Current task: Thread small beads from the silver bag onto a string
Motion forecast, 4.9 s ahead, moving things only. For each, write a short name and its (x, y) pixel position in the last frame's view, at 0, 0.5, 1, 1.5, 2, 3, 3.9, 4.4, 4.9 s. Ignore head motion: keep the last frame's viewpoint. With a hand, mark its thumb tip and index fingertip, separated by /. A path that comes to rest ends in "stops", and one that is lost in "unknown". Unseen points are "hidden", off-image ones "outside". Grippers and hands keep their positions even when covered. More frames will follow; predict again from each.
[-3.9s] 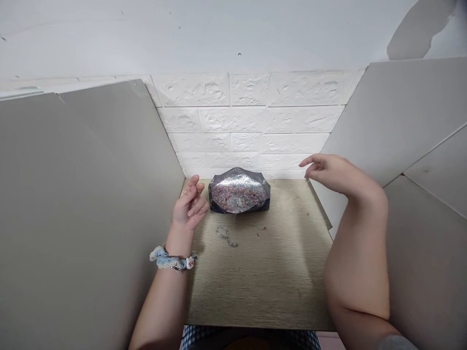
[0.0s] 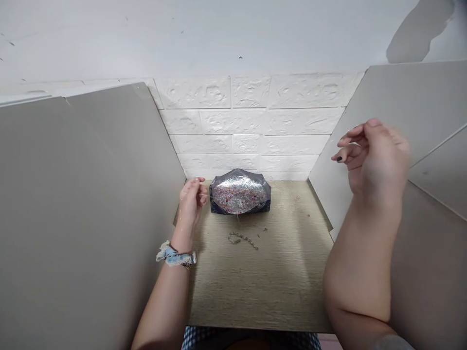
left hand: (198, 180)/(203, 181) (220, 203)/(231, 193) (215, 183)/(234, 188) (238, 197)/(241, 199) (227, 188)/(229, 193) (191, 185)/(191, 190) (200, 184)/(215, 181) (222, 186)/(237, 190) (238, 193)/(240, 197)
right hand: (370, 124)/(353, 136) (342, 137)/(332, 145) (235, 191)/(248, 203) (248, 187)/(261, 194) (266, 182)/(274, 192) (298, 170)/(292, 174) (244, 191)/(241, 201) (237, 200)/(238, 209) (244, 191)/(246, 200)

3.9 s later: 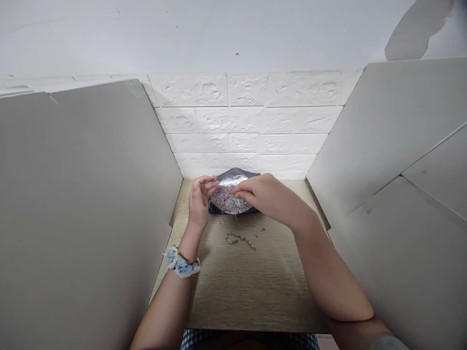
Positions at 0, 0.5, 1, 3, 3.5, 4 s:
left hand: (195, 183)/(212, 180) (219, 185)/(234, 190) (235, 193)/(237, 197) (224, 190)/(226, 192) (217, 188)/(215, 192) (222, 188)/(220, 192)
right hand: (241, 190)/(238, 201) (233, 200)/(235, 209) (241, 191)/(243, 200) unknown

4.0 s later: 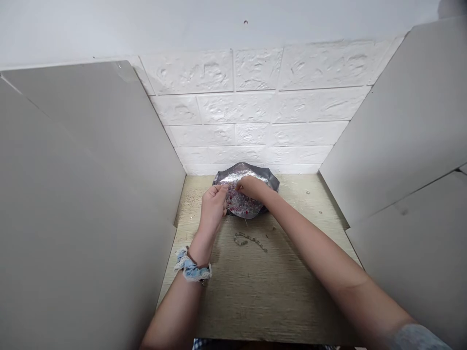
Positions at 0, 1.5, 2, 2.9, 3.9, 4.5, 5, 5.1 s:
right hand: (243, 190)/(238, 191) (238, 183)/(234, 182) stops

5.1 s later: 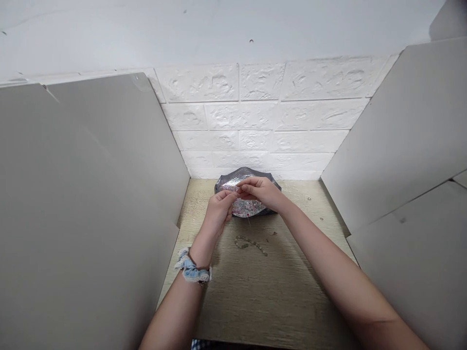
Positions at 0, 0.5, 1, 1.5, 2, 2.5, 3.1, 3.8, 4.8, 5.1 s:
left hand: (239, 194)/(235, 199) (239, 193)/(235, 198) (239, 193)/(235, 198) (239, 193)/(235, 198) (239, 193)/(235, 198) (240, 193)/(237, 197) (244, 195)/(242, 201) (243, 194)/(242, 199) (241, 195)/(241, 207) (239, 194)/(242, 198)
right hand: (241, 188)/(237, 187) (240, 188)/(236, 188) (240, 189)/(236, 189) (240, 189)/(236, 189) (239, 189)/(235, 189) (239, 193)/(237, 194) (248, 194)/(253, 199) (246, 195)/(243, 199) stops

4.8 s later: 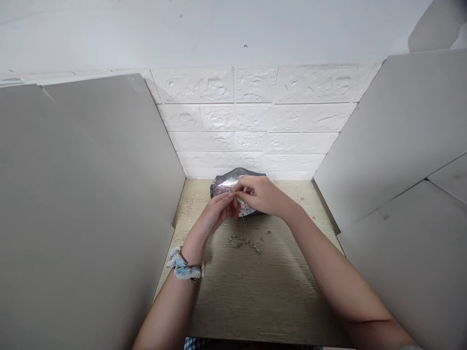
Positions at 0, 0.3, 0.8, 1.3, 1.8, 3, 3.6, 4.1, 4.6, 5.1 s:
left hand: (236, 195)/(236, 206) (234, 194)/(237, 197) (229, 195)/(229, 200) (231, 193)/(233, 196) stops
right hand: (240, 194)/(238, 199) (239, 194)/(237, 198) (241, 200)/(239, 203) (242, 202)/(240, 206) (242, 201)/(240, 204) (239, 204)/(239, 210) (235, 190)/(232, 191) stops

